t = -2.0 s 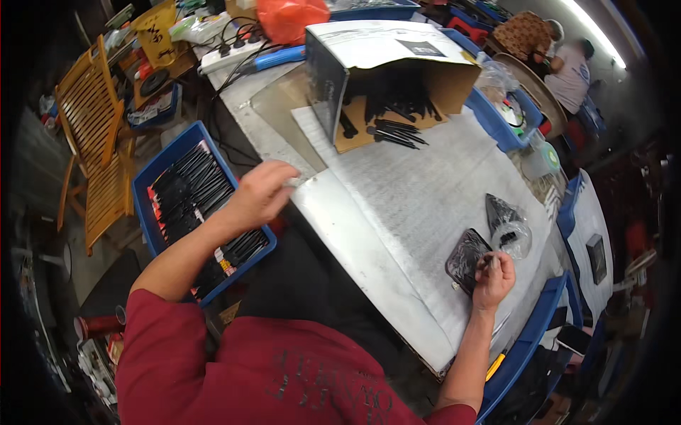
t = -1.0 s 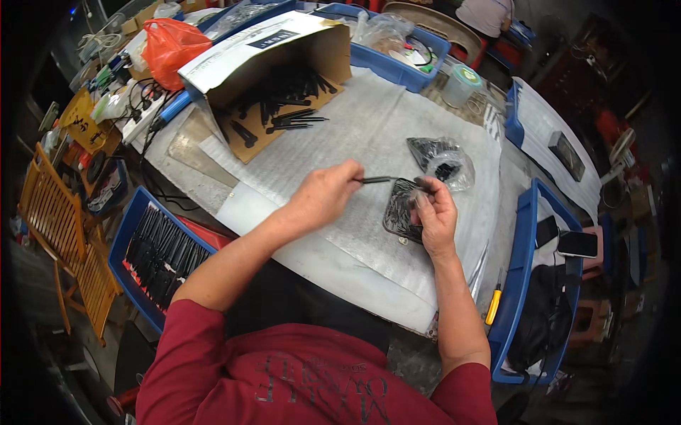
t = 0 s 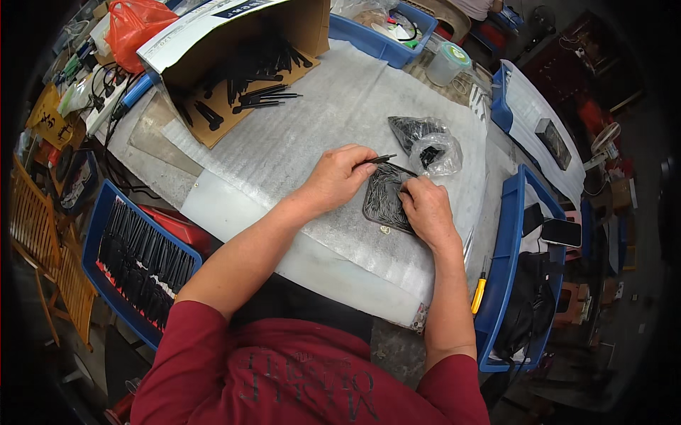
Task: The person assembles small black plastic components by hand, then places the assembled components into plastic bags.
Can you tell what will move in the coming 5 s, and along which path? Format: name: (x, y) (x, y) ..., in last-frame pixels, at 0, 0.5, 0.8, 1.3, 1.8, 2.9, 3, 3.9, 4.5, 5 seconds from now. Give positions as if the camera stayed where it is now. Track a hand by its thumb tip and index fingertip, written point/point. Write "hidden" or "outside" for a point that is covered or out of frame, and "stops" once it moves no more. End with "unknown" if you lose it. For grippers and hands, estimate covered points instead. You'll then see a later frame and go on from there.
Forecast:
black plastic drawing compass: (375, 160) (377, 167) (380, 177) (379, 171) (379, 169) (392, 179) (392, 179) (391, 184) (385, 176) (385, 172)
left hand: (374, 166)/(375, 159) (379, 173)/(380, 166) (387, 186)/(388, 180) (386, 179)/(385, 179) (388, 177)/(389, 173) (386, 184)/(387, 176) (386, 185)/(387, 177) (383, 189)/(384, 180) (381, 180)/(382, 173) (380, 175)/(381, 168)
right hand: (406, 192)/(408, 190) (407, 190)/(409, 187) (399, 191)/(402, 188) (395, 186)/(395, 185) (406, 178)/(402, 183) (414, 179)/(412, 186) (414, 179)/(412, 186) (410, 185)/(408, 188) (428, 167)/(422, 170) (425, 152)/(426, 150)

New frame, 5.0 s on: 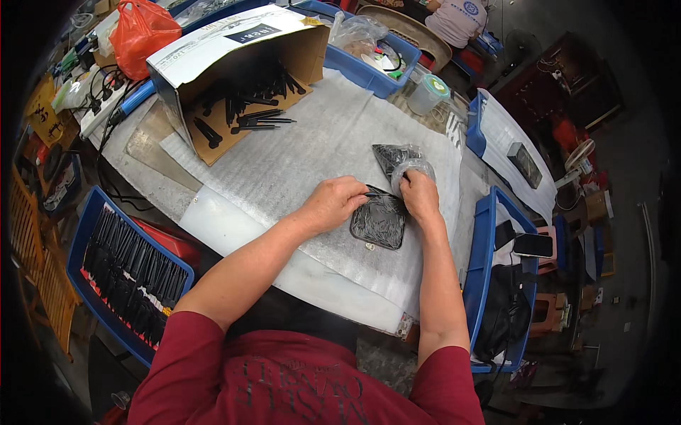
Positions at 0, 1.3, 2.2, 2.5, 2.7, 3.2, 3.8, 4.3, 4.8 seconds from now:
left hand: (365, 198)/(365, 191) (370, 204)/(370, 197) (370, 206)/(370, 199) stops
right hand: (404, 176)/(406, 174) (412, 191)/(408, 187) (407, 192)/(406, 186) (404, 197)/(403, 193) (400, 196)/(399, 193) (389, 202)/(388, 201) stops

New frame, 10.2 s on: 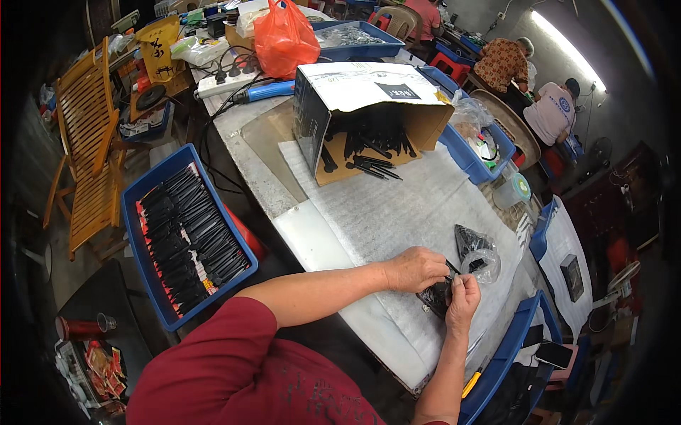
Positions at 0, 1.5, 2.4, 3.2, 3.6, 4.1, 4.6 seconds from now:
black plastic drawing compass: (447, 277) (164, 219) (162, 207) (163, 206) hidden hidden hidden
left hand: (441, 280)/(443, 274) (165, 224)/(166, 214) (162, 203)/(162, 199) (161, 201)/(159, 199) (157, 202)/(157, 196) (185, 199)/(183, 191) (343, 203)/(351, 191)
right hand: (458, 274)/(455, 283) (480, 269)/(473, 265) (487, 274)/(479, 270) (491, 276)/(487, 268) (491, 278)/(489, 269) (479, 280)/(478, 273) (468, 278)/(463, 276)

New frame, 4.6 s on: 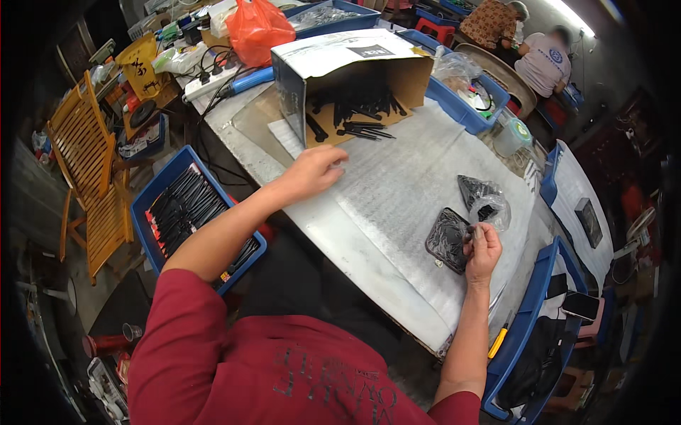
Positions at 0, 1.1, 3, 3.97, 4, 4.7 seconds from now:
black plastic drawing compass: (360, 134) (445, 199) (450, 222) stops
left hand: (339, 169)/(345, 157) (440, 204)/(446, 197) unknown
right hand: (478, 227)/(473, 227) (471, 229)/(473, 227) (467, 221)/(465, 222) (468, 219)/(464, 222) (468, 219)/(464, 223) (459, 219)/(457, 222)

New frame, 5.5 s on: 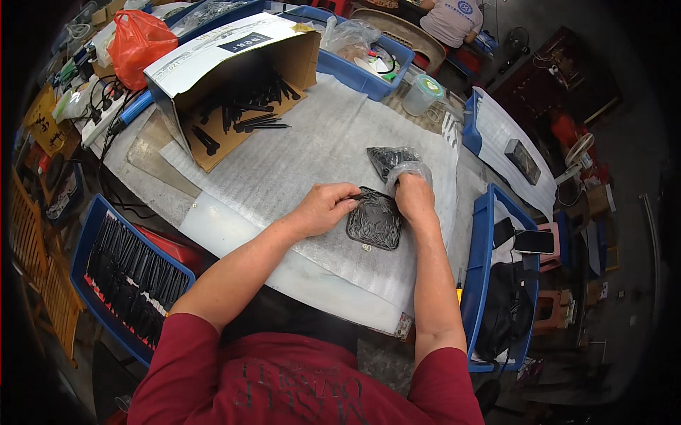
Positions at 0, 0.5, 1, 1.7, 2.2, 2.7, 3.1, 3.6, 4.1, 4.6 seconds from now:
black plastic drawing compass: (358, 197) (359, 197) (364, 200) (369, 205) stops
left hand: (356, 203)/(359, 194) (356, 203)/(361, 195) (359, 207)/(364, 197) (358, 211)/(365, 202) stops
right hand: (405, 183)/(402, 183) (409, 181)/(409, 177) (404, 188)/(399, 182) (385, 205)/(385, 192) (378, 210)/(377, 197) (380, 203)/(378, 196) (374, 210)/(377, 212) (373, 210)/(375, 212) (373, 208)/(375, 211) (375, 205)/(374, 208)

